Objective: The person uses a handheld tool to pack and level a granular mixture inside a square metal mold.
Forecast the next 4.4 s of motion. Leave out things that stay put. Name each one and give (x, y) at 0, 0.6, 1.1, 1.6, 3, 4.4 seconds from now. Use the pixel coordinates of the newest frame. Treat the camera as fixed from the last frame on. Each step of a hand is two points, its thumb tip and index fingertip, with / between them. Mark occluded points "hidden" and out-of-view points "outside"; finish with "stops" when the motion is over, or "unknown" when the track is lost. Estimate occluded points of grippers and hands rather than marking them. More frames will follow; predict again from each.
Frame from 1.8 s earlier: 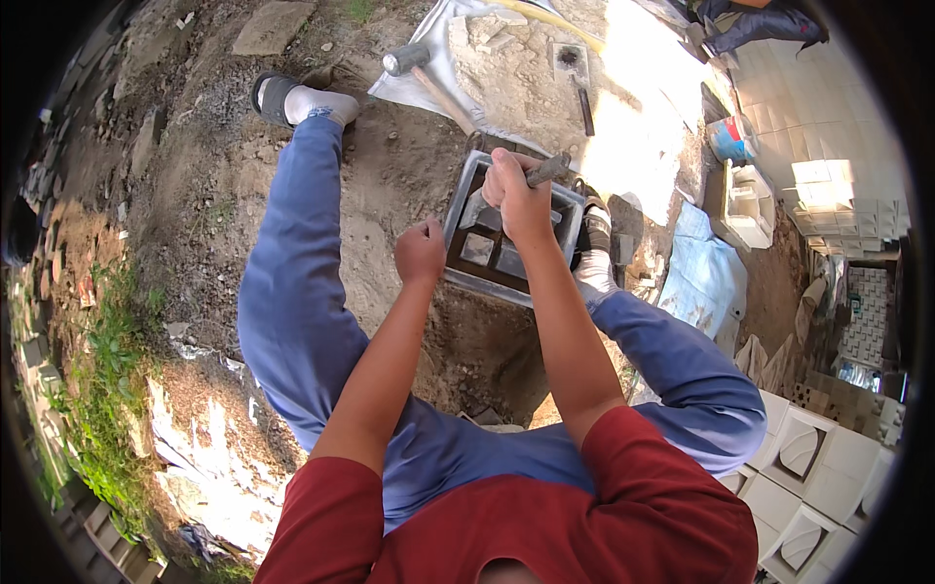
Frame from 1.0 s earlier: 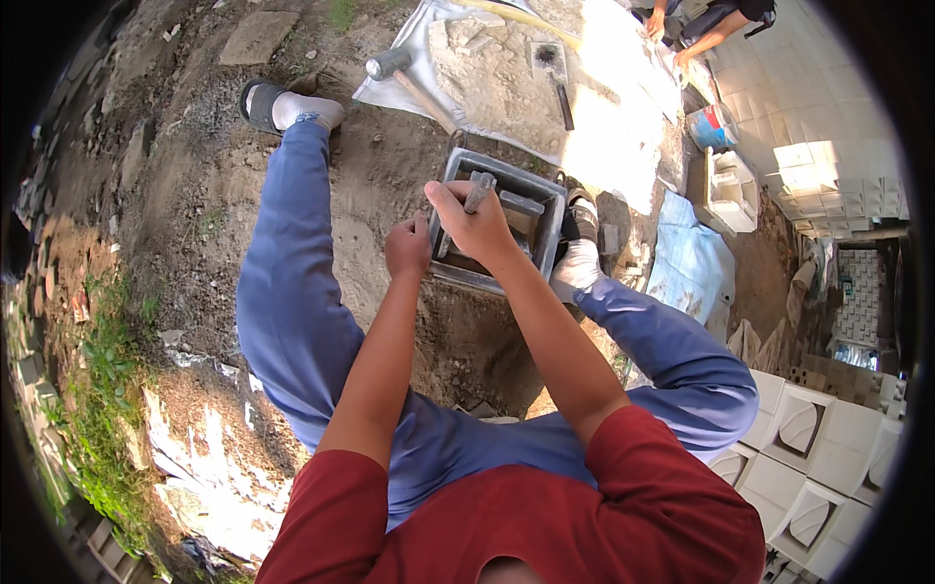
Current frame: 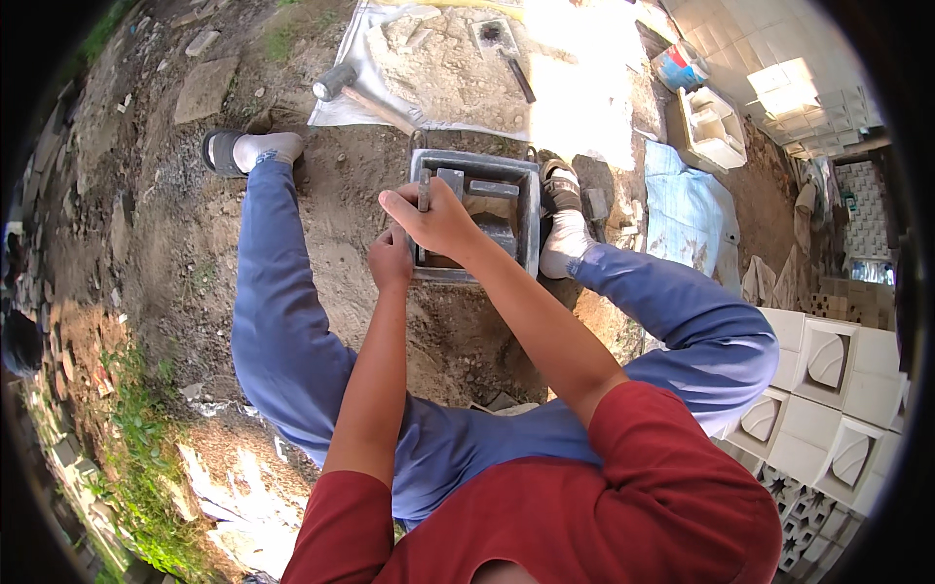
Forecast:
long flat-bladed metal scraper: (424, 209) (442, 201) (460, 180) (445, 161) (471, 179) (461, 209)
left hand: (397, 224)/(402, 241) (394, 226)/(400, 241) (381, 242)/(392, 245) stops
right hand: (391, 198)/(415, 223) (396, 187)/(418, 216) (403, 167)/(431, 193) (412, 131)/(428, 166) (480, 153)/(491, 179) (433, 195)/(463, 218)

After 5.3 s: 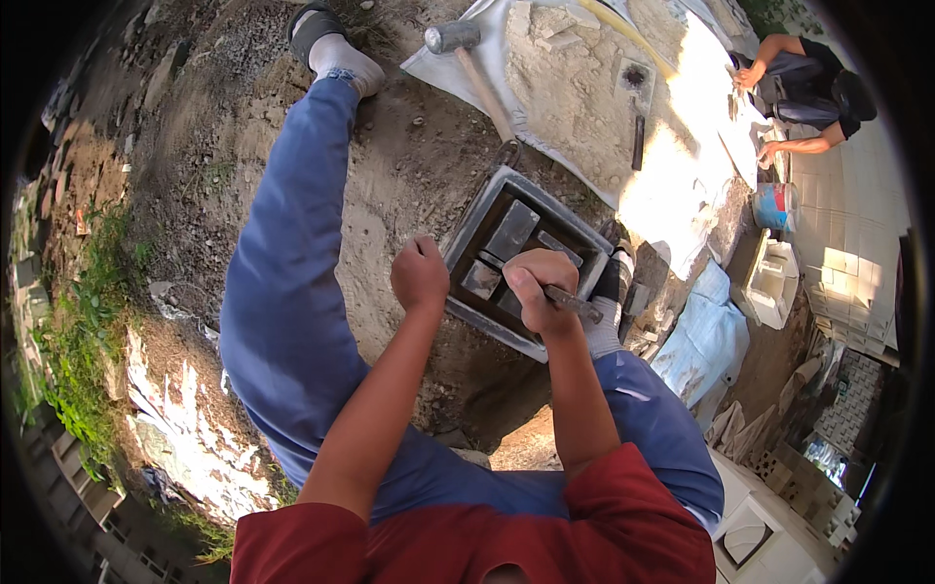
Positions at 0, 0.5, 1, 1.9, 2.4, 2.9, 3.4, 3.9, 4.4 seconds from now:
long flat-bladed metal scraper: (544, 289) (554, 302) (542, 301) (547, 285) (545, 284) (540, 287) (536, 266) (572, 246) (525, 266)
right hand: (517, 265)/(527, 284) (513, 279)/(521, 293) (499, 277)/(511, 290) (508, 258)/(525, 280) (515, 258)/(525, 288) (502, 249)/(518, 279) (506, 245)/(517, 280) (586, 209)/(575, 241) (544, 242)/(537, 268)

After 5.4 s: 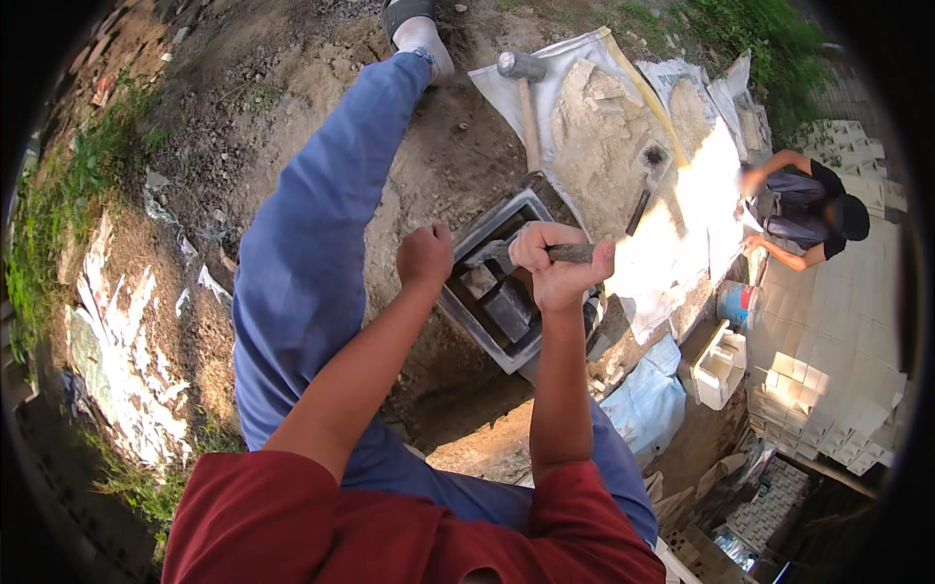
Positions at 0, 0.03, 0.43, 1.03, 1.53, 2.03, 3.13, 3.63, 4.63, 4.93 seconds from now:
long flat-bladed metal scraper: (535, 254) (534, 253) (544, 264) (540, 262) (541, 264) (565, 269) (560, 256) (569, 252) (523, 287) (518, 298)
left hand: (438, 222)/(434, 243) (438, 222)/(434, 243) (437, 221)/(434, 239) (438, 223)/(434, 241) (437, 222)/(432, 241) (439, 221)/(434, 238) (430, 226)/(426, 243) (435, 224)/(429, 243) (414, 215)/(440, 243) (410, 214)/(441, 241)
right hand: (620, 240)/(555, 262) (615, 235)/(552, 260) (619, 254)/(567, 276) (619, 255)/(561, 273) (636, 259)/(569, 278) (650, 274)/(581, 283) (639, 258)/(573, 272) (658, 268)/(589, 273) (604, 291)/(538, 304) (576, 313)/(521, 312)

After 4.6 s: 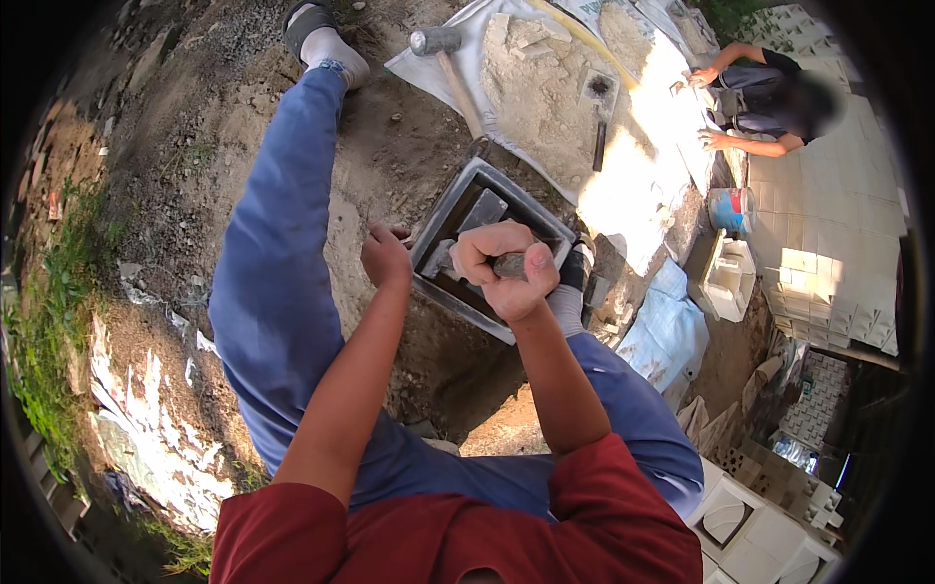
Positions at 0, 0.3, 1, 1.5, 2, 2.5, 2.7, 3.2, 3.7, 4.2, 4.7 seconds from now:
left hand: (373, 219)/(407, 237) (369, 219)/(408, 235) (367, 215)/(406, 230) (364, 219)/(404, 228) (360, 220)/(399, 230) (362, 218)/(397, 230) (364, 215)/(400, 228) (362, 214)/(397, 226) (351, 211)/(391, 220) (354, 214)/(391, 224) (362, 209)/(400, 218)
right hand: (559, 241)/(504, 273) (538, 272)/(491, 285) (531, 254)/(486, 271) (521, 265)/(481, 281) (555, 273)/(502, 289) (549, 234)/(492, 266) (513, 231)/(474, 264) (516, 241)/(475, 270) (509, 213)/(477, 269) (494, 201)/(465, 257) (496, 208)/(473, 258)

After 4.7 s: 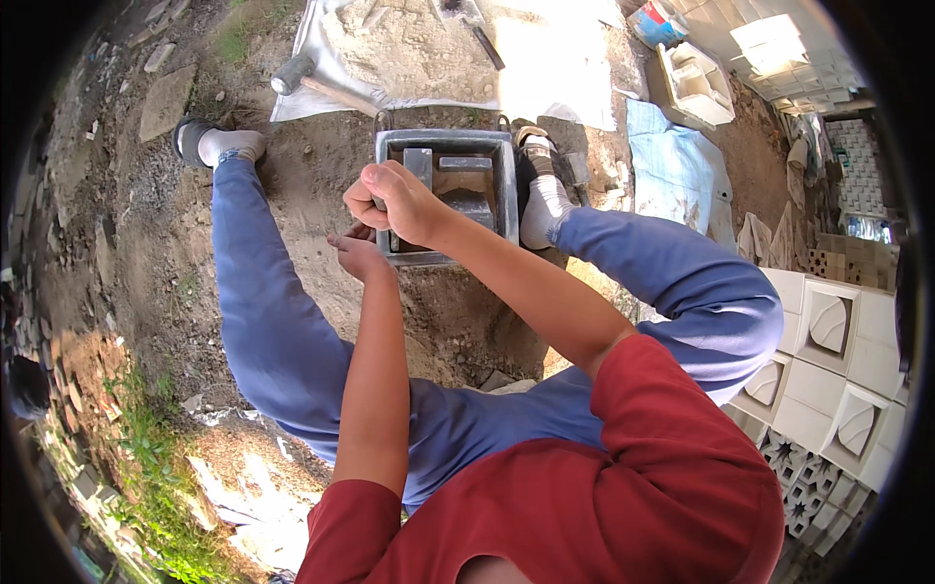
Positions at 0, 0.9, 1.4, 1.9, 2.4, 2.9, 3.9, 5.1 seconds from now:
long flat-bladed metal scraper: (383, 207) (360, 211) (389, 206) (398, 209) (401, 201) (382, 215) (411, 214) (392, 216)
right hand: (363, 164)/(396, 211) (341, 180)/(385, 221) (392, 171)/(412, 213) (430, 149)/(433, 203) (430, 133)/(431, 195) (400, 174)/(419, 211) (443, 165)/(434, 213) (417, 173)/(417, 212)

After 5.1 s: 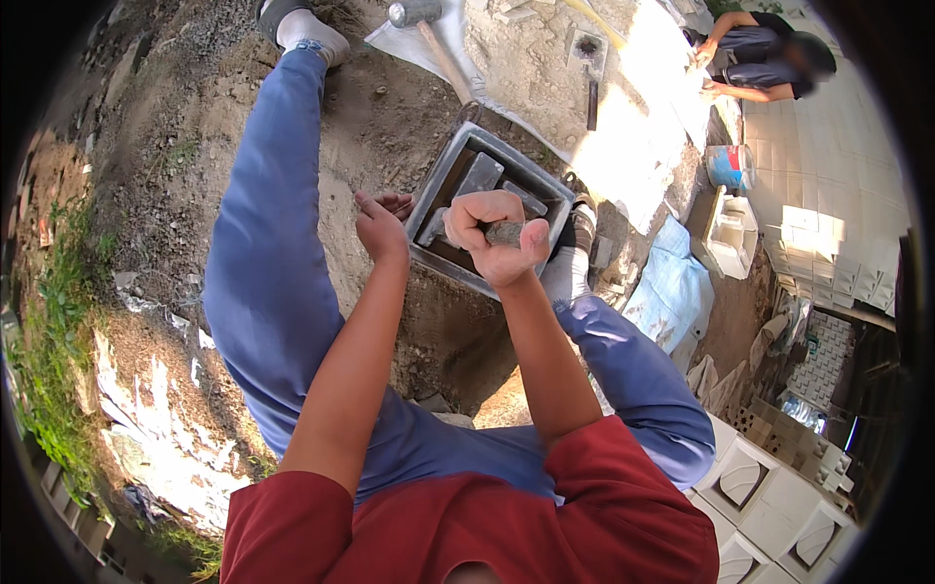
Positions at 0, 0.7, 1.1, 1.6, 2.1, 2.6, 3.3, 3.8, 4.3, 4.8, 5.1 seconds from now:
long flat-bladed metal scraper: (476, 231) (473, 227) (489, 232) (507, 232) (563, 265) (510, 261) (480, 246) (483, 267) (488, 273) (501, 276) (499, 268)
right hand: (545, 218)/(488, 236) (548, 208)/(500, 240) (553, 219)/(501, 241) (594, 213)/(524, 237) (733, 324)/(611, 277) (598, 290)/(529, 260) (497, 258)/(476, 257) (453, 249)/(470, 271) (463, 254)/(472, 277) (473, 259)/(478, 281) (469, 246)/(476, 271)

